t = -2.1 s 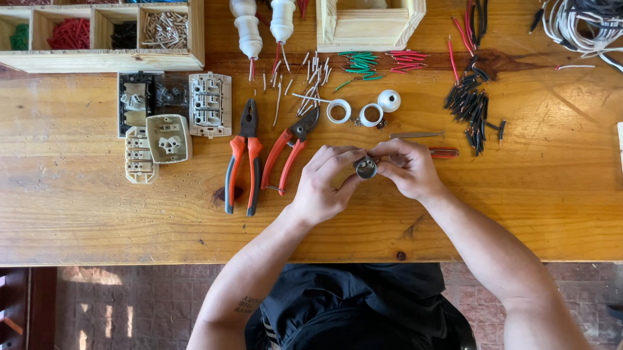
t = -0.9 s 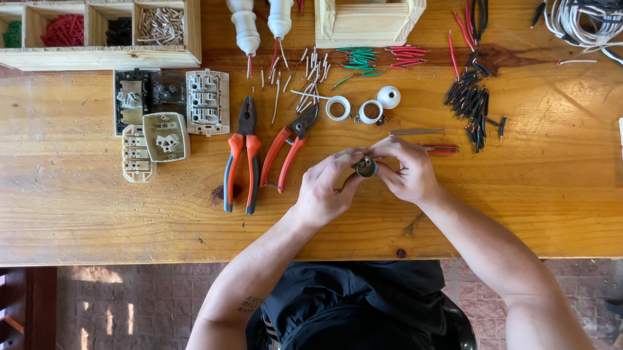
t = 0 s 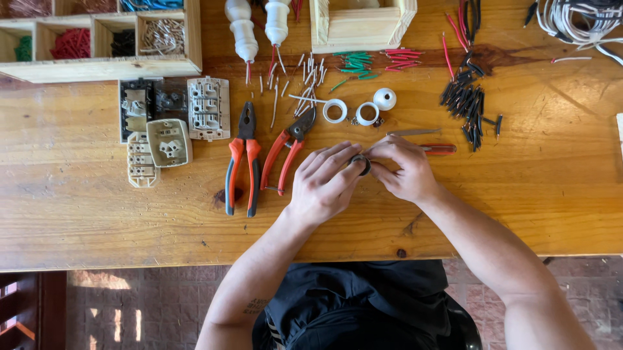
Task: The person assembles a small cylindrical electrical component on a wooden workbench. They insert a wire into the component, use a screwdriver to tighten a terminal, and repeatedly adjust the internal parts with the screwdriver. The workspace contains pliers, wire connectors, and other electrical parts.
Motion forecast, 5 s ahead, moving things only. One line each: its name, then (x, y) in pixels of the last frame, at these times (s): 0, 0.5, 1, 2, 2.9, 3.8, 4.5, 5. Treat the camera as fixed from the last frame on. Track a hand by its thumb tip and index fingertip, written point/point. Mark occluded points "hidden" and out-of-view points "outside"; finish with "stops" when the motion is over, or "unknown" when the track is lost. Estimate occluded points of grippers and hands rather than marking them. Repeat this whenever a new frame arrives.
small cylindrical metal lamp socket: (360, 164) (358, 159) (351, 157) (355, 159) (348, 149) (349, 152) (365, 153) (364, 160)
thin metal tweezers: (414, 132) (414, 132) (414, 132) (414, 132) hidden (416, 132) (421, 120) (406, 120)
left hand: (361, 170)/(364, 165) (358, 164)/(358, 166) (359, 164)/(352, 160) (356, 166)/(359, 160) (354, 158)/(352, 138) (354, 162)/(350, 139) (369, 167)/(366, 142) (369, 171)/(371, 146)
right hand: (362, 161)/(363, 155) (367, 157)/(367, 150) (363, 157)/(363, 150) (362, 159)/(359, 145) (391, 132)/(382, 122) (428, 134)/(426, 126) (410, 125)/(409, 118) (399, 124)/(396, 119)

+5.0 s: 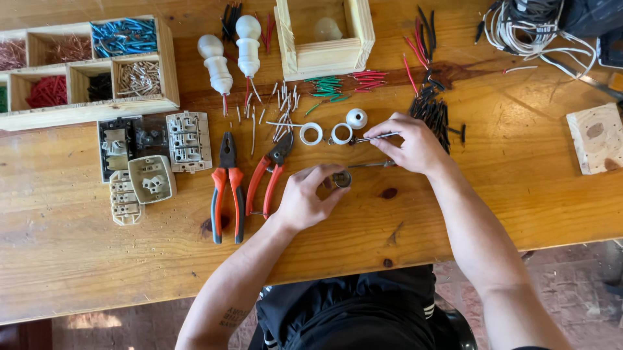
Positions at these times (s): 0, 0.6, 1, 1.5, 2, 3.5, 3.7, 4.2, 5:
thin metal tweezers: (378, 137) (378, 136) (390, 133) (368, 180) (364, 180) (362, 182) (363, 180) (363, 184) (368, 181)
right hand: (371, 141)/(368, 137) (372, 139)/(370, 136) (379, 136)/(377, 133) (357, 173)/(354, 179) (353, 175)/(350, 178) (354, 173)/(350, 179) (355, 173)/(351, 178) (353, 175)/(350, 180) (359, 174)/(354, 178)

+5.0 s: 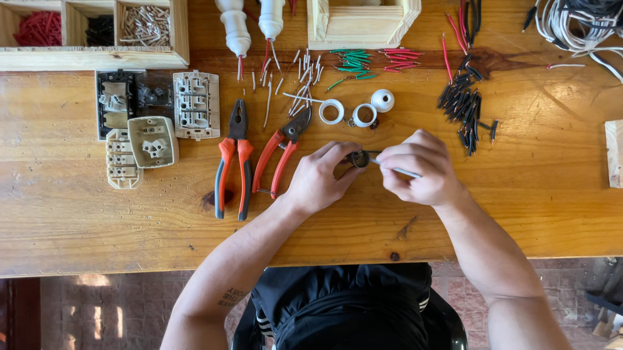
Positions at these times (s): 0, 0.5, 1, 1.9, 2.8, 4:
thin metal tweezers: (397, 169) (405, 125) (418, 111) (408, 124) stops
left hand: (359, 167)/(359, 145) (356, 168)/(356, 146) (355, 168)/(354, 145) (356, 169)/(355, 146) (357, 171)/(370, 165) (356, 163)/(355, 165)
right hand: (384, 161)/(379, 165) (413, 126)/(410, 122) (420, 117)/(421, 111) (398, 132)/(400, 124) (360, 169)/(361, 151) (364, 176)/(364, 163)

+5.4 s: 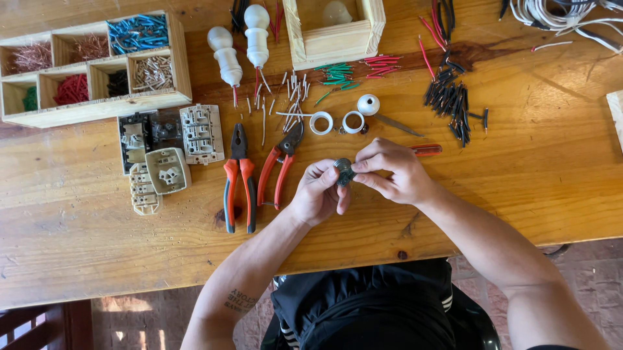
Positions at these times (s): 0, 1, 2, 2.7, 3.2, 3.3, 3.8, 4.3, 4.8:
small cylindrical metal lamp socket: (344, 171) (342, 169) (316, 154) (325, 155) (321, 153) (320, 152) (320, 152) (319, 148) (320, 146)
red-handled screwdriver: (421, 150) (421, 150) (421, 150) hidden hidden hidden hidden hidden (400, 155)
left hand: (335, 168)/(344, 168) (333, 165)/(344, 167) (310, 153)/(318, 156) (316, 151)/(328, 152) (314, 149)/(324, 150) (313, 147)/(324, 149) (311, 143)/(324, 148) (309, 140)/(324, 144) (306, 138)/(323, 141)
right hand: (354, 174)/(354, 170) (354, 171)/(354, 170) (365, 129)/(367, 128) (334, 158)/(330, 159) (331, 152)/(331, 147) (330, 151)/(330, 146) (328, 149)/(326, 146) (328, 144)/(324, 141) (400, 165)/(401, 148)

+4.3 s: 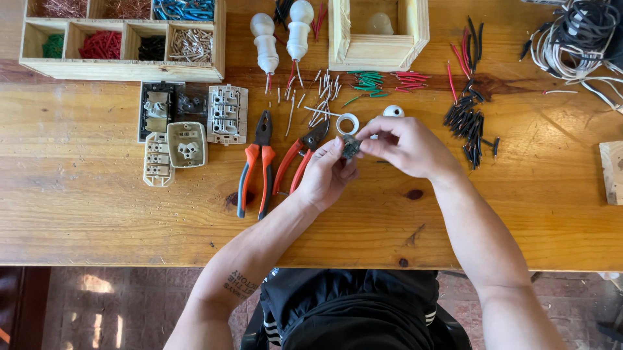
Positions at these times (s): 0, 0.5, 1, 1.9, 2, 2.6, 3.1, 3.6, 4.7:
left hand: (339, 138)/(352, 145) (337, 136)/(352, 142) (342, 142)/(353, 143) (345, 142)/(355, 141) (346, 141)/(355, 141) (357, 148)/(358, 152) (366, 159)/(365, 159) stops
right hand: (363, 144)/(358, 141) (418, 177)/(421, 161) (420, 162)/(423, 151) (415, 160)/(415, 152) (415, 160)/(415, 152) (415, 164)/(415, 152) (412, 169)/(413, 155) (405, 172)/(413, 159) (410, 169)/(413, 158)

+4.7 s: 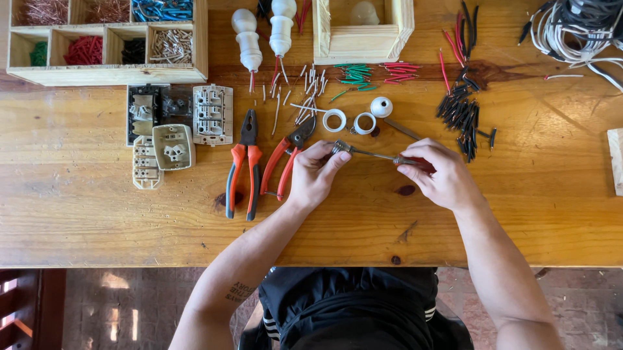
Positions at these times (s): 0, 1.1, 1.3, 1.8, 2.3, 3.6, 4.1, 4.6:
right hand: (397, 166)/(400, 155) (392, 176)/(397, 162) (392, 170)/(393, 161) (392, 173)/(397, 161) (392, 176)/(397, 161) (389, 168)/(389, 175) (391, 169)/(385, 154) (393, 169)/(391, 159)

